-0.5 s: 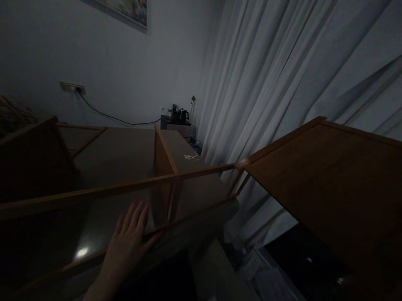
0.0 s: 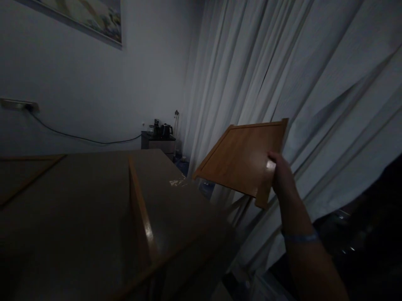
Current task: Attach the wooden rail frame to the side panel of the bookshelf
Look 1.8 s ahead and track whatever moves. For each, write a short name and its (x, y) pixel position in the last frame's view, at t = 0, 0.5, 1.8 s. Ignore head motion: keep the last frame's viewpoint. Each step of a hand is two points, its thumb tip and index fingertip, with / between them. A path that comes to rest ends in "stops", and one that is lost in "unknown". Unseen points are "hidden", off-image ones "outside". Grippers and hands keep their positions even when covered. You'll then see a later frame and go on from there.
wooden shelf panel: hidden (220, 175) (207, 177)

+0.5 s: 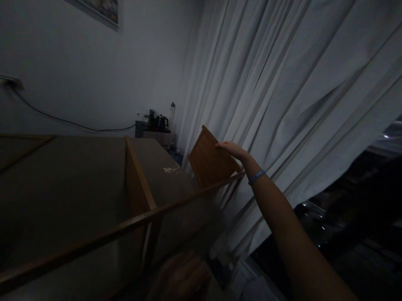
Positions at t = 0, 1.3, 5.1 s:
wooden shelf panel: (212, 161) (201, 161) (202, 167)
right hand: (216, 147)/(216, 153) (204, 159)/(209, 164) unknown

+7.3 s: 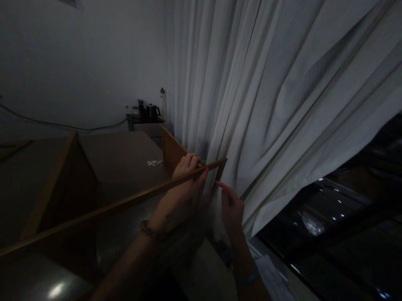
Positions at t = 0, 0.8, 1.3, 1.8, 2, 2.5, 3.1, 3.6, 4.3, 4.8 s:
small metal screw: hidden hidden hidden hidden hidden hidden (202, 151) (194, 150) (198, 152) (201, 154)
left hand: (207, 168)/(203, 167) (210, 169)/(203, 166) (213, 169)/(208, 169) (210, 169)/(206, 167) (210, 169)/(206, 166) (211, 169)/(207, 165) (214, 170)/(207, 166) (212, 170)/(209, 157) (214, 169)/(208, 164) (213, 170)/(208, 167)
right hand: (222, 190)/(217, 184) (221, 163)/(218, 167) (224, 163)/(218, 164) (234, 173)/(228, 172) (227, 183)/(221, 184) (221, 191)/(217, 186) (208, 154)/(203, 153) (201, 152)/(194, 150) (200, 151)/(196, 154) (205, 155)/(202, 153)

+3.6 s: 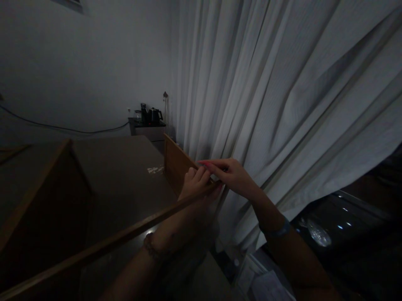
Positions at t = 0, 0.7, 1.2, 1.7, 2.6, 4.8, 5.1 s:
wooden shelf panel: (178, 165) (178, 165) (178, 165) (183, 164) (186, 162) (182, 165) (181, 164)
small metal screw: (199, 163) (202, 165) (206, 167) (223, 188) hidden hidden hidden
left hand: (218, 185)/(214, 169) (220, 185)/(213, 177) (219, 185)/(213, 181) (222, 190)/(212, 181) (215, 190)/(211, 182) (222, 189)/(220, 183) (221, 188)/(219, 184)
right hand: (207, 166)/(198, 163) (205, 165)/(200, 167) (210, 169)/(207, 166) (228, 194)/(223, 189) (217, 192)/(216, 192) (218, 189)/(223, 176) (218, 189)/(220, 177)

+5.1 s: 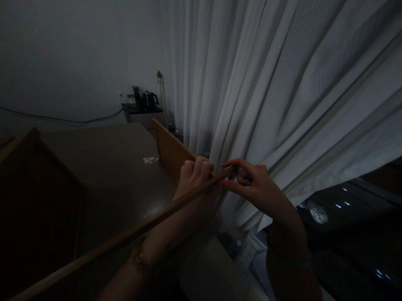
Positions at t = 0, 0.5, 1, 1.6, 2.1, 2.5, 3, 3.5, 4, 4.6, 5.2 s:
left hand: (223, 182)/(221, 177) (226, 181)/(219, 176) (225, 180)/(219, 176) (222, 179)/(215, 171) stops
right hand: (220, 184)/(222, 169) (253, 176)/(242, 161) (263, 209)/(271, 197) (243, 200)/(236, 198) (236, 202)/(231, 196) (238, 197)/(233, 193) (242, 209)/(222, 203) (245, 205)/(229, 210) (239, 206)/(234, 196) (249, 196)/(232, 198) (242, 199)/(230, 199)

